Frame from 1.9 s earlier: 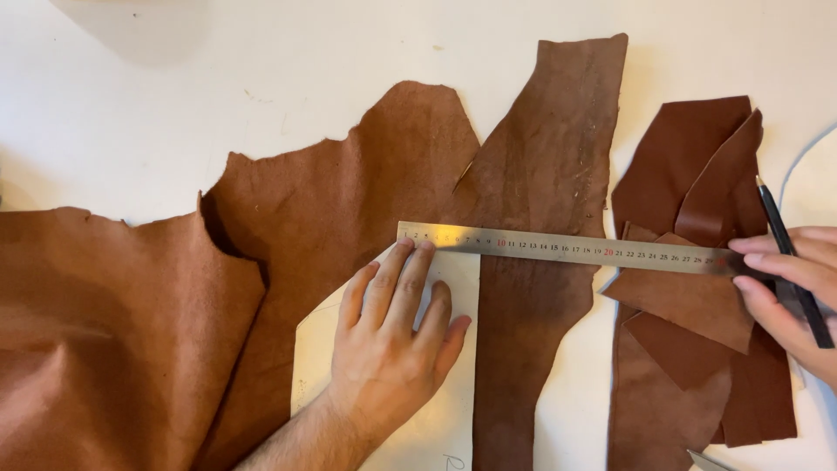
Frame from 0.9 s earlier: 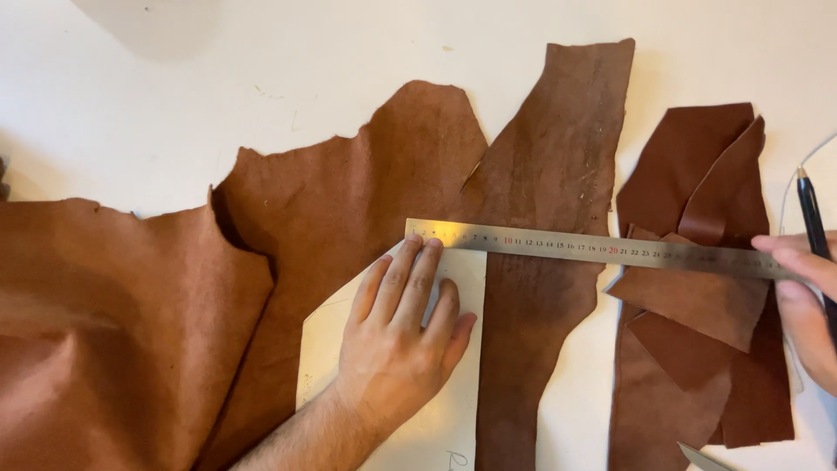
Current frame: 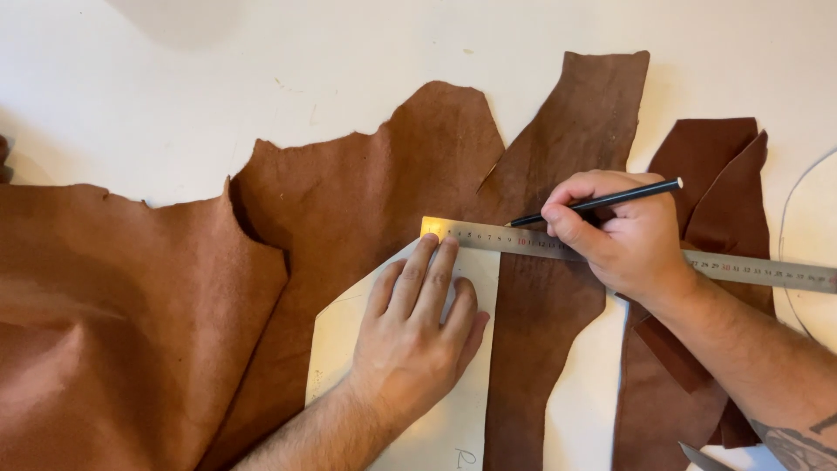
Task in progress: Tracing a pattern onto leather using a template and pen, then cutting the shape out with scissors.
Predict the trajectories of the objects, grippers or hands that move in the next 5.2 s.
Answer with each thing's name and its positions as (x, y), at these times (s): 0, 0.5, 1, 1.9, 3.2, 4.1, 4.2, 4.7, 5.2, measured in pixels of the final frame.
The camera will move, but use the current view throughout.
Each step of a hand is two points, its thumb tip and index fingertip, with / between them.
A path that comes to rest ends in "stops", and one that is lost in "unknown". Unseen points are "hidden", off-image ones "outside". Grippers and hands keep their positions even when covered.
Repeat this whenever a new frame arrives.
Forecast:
steel ruler: (633, 256) (627, 254) (612, 252) (599, 256) (633, 190) (529, 178) (512, 183) (477, 186) (489, 187)
black pen: (595, 203) (592, 211) (546, 201) (492, 194) (801, 219) (601, 147) (579, 150) (541, 161) (557, 164)
left hand: (478, 298)/(458, 295) (480, 298)/(457, 293) (474, 293)/(456, 294) (464, 293)/(450, 296) (441, 314)/(452, 329) (455, 332)/(444, 298) (456, 329)/(444, 294) (458, 330)/(446, 294) (450, 330)/(445, 295)
right hand: (546, 201)/(550, 219) (542, 207)/(548, 225) (497, 205)/(504, 217) (446, 198)/(453, 209) (742, 226)/(739, 188) (567, 163)/(553, 147) (547, 166)/(534, 149) (506, 160)/(504, 158) (524, 156)/(522, 162)

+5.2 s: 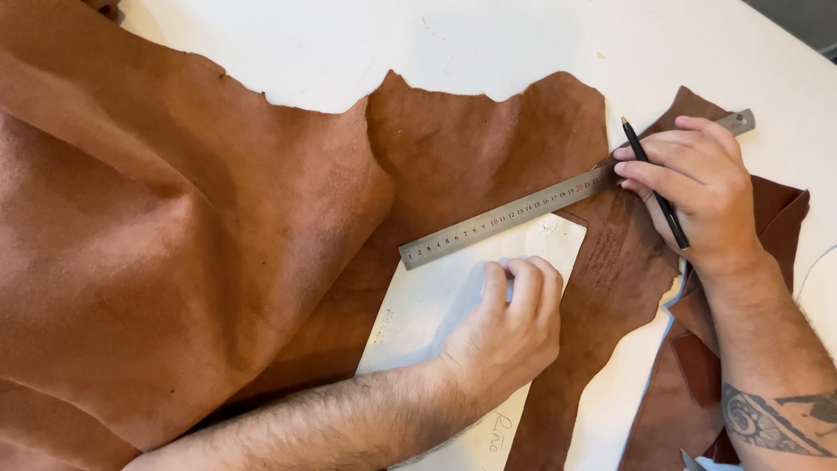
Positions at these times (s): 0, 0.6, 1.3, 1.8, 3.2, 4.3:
black pen: (655, 183) (654, 188) (650, 184) (651, 183) (653, 188) (682, 192)
left hand: (528, 306)/(523, 274) (529, 302)/(526, 275) (528, 300)/(530, 284) (529, 300)/(531, 286) (528, 299)/(529, 292) (530, 301)/(531, 297)
right hand: (626, 168)/(621, 173) (630, 167)/(624, 177) (626, 173)/(620, 169) (638, 157)/(627, 166) (633, 165)/(625, 174) (656, 176)/(648, 157)

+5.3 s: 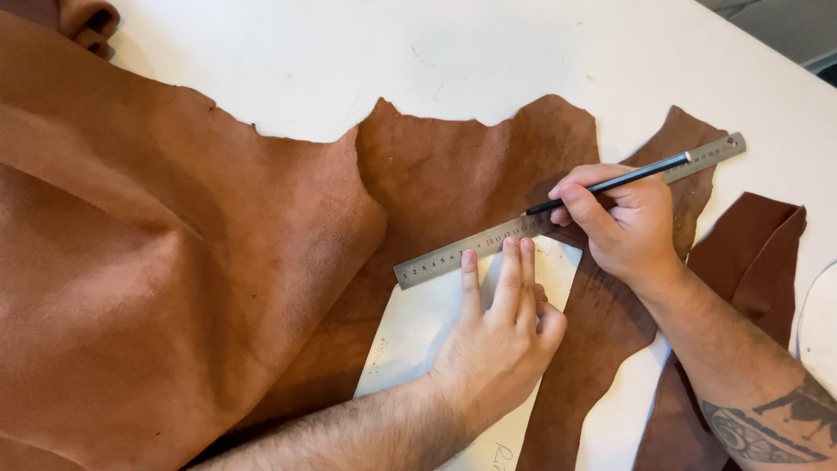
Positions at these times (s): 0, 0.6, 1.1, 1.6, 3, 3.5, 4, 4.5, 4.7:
steel ruler: (570, 209) (567, 208) (571, 207) (571, 206) (546, 203) (689, 211) outside outside outside
black pen: (607, 184) (559, 205) (459, 240) (460, 233) (660, 157) (817, 269) outside outside outside
left hand: (529, 323)/(528, 306) (534, 315)/(529, 306) (529, 330)/(543, 314) (537, 332)/(546, 312) (543, 346)/(536, 304) outside outside outside outside
right hand: (567, 180)/(557, 195) (508, 206)/(508, 218) (409, 260)/(408, 256) (411, 248)/(408, 250) (638, 194)/(634, 169) (771, 263)/(782, 249) outside outside outside

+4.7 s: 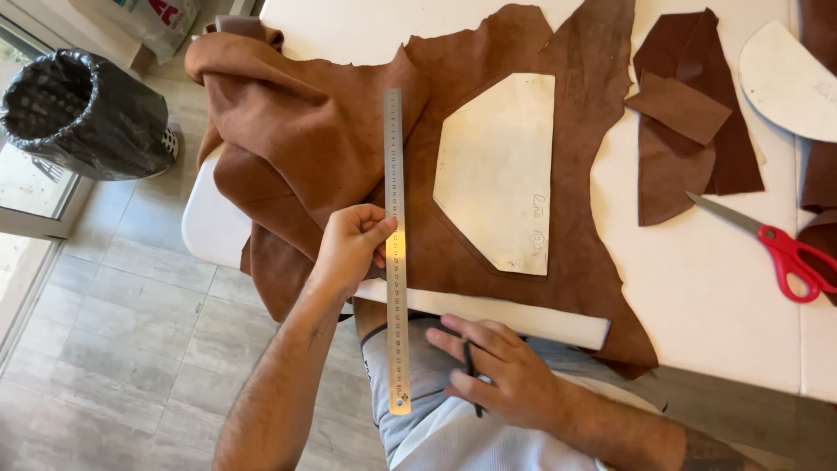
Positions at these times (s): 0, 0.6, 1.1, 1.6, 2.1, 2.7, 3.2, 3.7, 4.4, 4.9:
steel ruler: (396, 249) (406, 227) (410, 225) (418, 210) (417, 210) stops
black pen: (471, 375) (406, 315) (406, 316) (404, 314) (404, 293) (421, 297) (420, 296) (416, 290) stops
left hand: (396, 220)/(396, 234) (405, 214)/(402, 221) (411, 226)/(401, 229) (399, 198)/(402, 185) (396, 204)/(402, 187) (401, 209)/(412, 176) (391, 214)/(409, 174) stops
right hand: (440, 388)/(466, 381) (390, 315)/(382, 311) (391, 317)/(385, 313) (393, 310)/(389, 309) (396, 292)/(391, 285) (407, 301)/(404, 287) (398, 315)/(406, 279) (395, 307)/(405, 280) stops

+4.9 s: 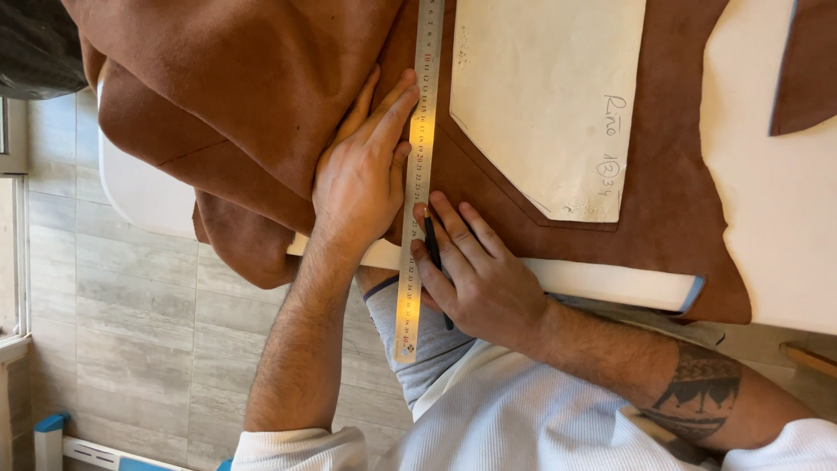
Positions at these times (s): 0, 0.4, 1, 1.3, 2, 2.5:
steel ruler: (421, 150) (421, 149) (420, 151) (420, 152) (422, 151) (420, 123)
black pen: (437, 264) (435, 263) (435, 263) (435, 263) (496, 225) (482, 42)
left hand: (391, 150)/(414, 85) (393, 148)/(415, 85) (390, 150)/(413, 85) (392, 149)/(413, 85) (410, 149)/(418, 104) (409, 142)/(413, 105)
right hand: (407, 294)/(416, 246) (408, 289)/(418, 249) (408, 291)/(415, 247) (407, 292)/(416, 248) (480, 226)/(449, 189) (451, 76)/(456, 84)

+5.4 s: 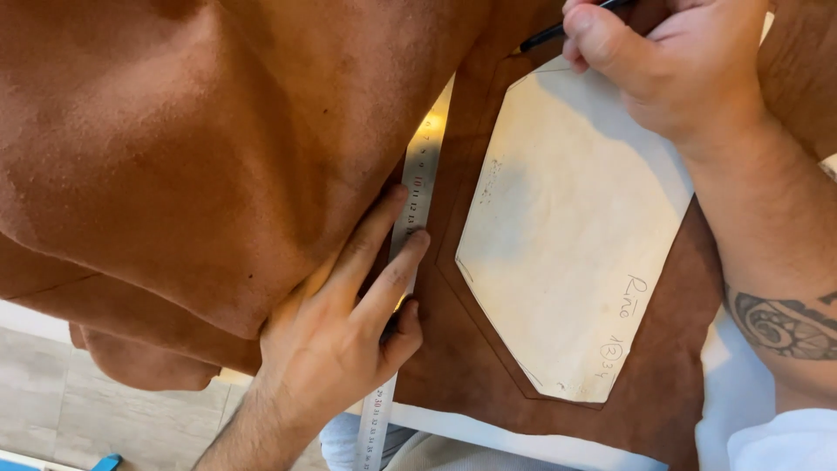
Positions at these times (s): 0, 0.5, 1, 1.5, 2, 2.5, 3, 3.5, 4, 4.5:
steel ruler: (408, 249) (408, 248) (395, 308) (399, 331) (399, 331) (407, 314) (377, 328) outside outside outside
black pen: (565, 26) (560, 34) (781, 221) outside outside stops
white polygonal pattern template: (585, 209) (585, 209) (585, 209) (585, 209) (585, 209) outside outside outside stops
left hand: (397, 294)/(418, 233) (401, 292)/(416, 230) (397, 311)/(405, 266) unknown
right hand: (574, 2)/(588, 19) (552, 15)/(570, 36) outside outside (638, 451)/(687, 431) outside outside outside outside outside

